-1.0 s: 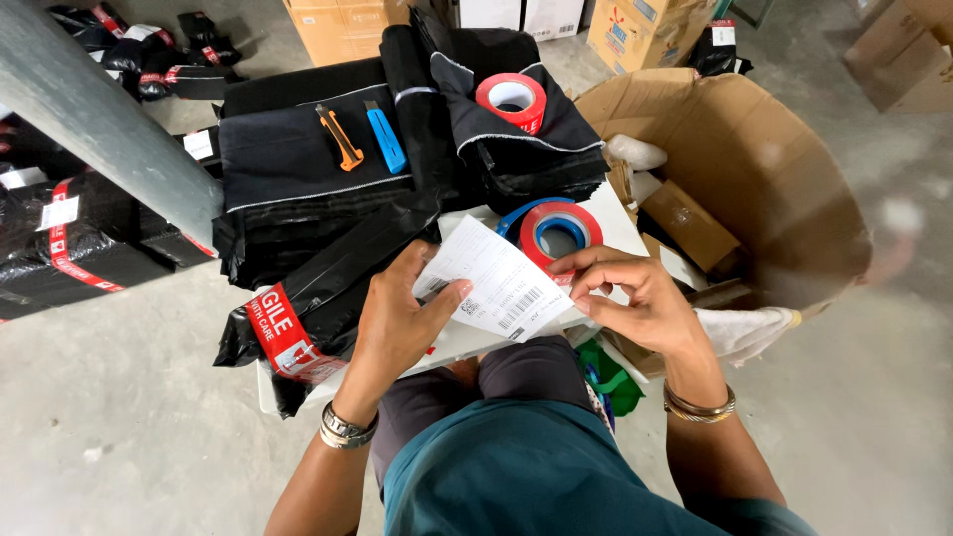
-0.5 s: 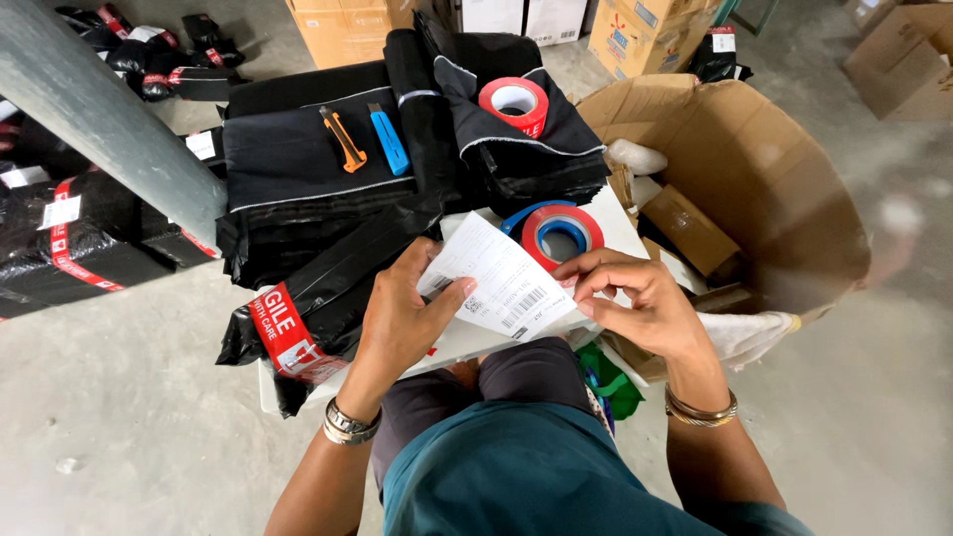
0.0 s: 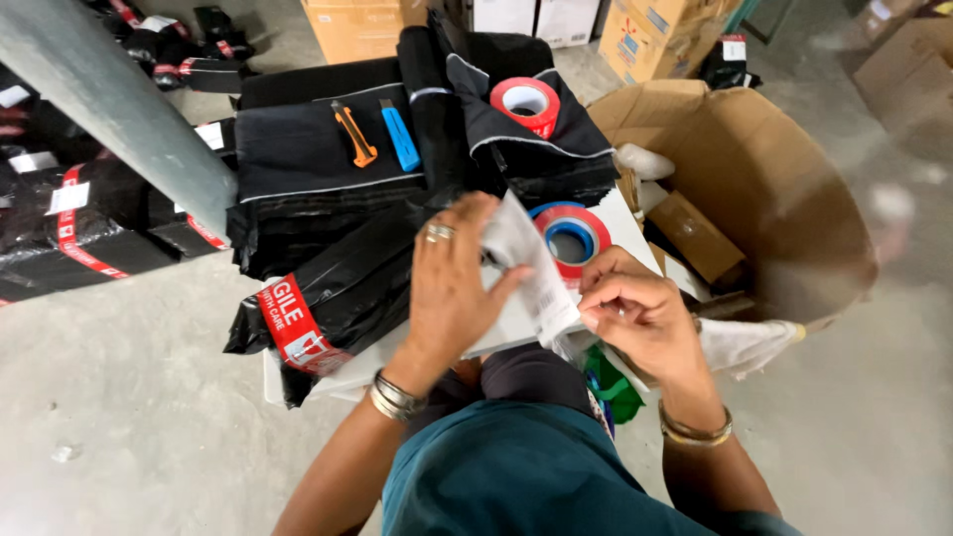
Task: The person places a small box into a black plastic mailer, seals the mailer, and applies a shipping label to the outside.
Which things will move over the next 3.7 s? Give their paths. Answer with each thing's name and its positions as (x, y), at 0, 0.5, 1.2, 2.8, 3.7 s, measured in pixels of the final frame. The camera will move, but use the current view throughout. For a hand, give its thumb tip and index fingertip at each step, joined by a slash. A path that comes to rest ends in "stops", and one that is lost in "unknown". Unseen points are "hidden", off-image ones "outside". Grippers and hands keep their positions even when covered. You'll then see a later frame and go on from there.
white shipping label: (529, 268) (518, 333) (395, 235) (356, 260) (351, 280)
left hand: (524, 268)/(490, 221) (521, 316)/(521, 306) (309, 297)/(311, 299) (417, 275)/(397, 234) (319, 296)/(280, 263)
right hand: (585, 323)/(580, 317) (547, 319)/(544, 307) (430, 210)/(426, 191) (568, 174)/(560, 141) (380, 253)/(371, 212)

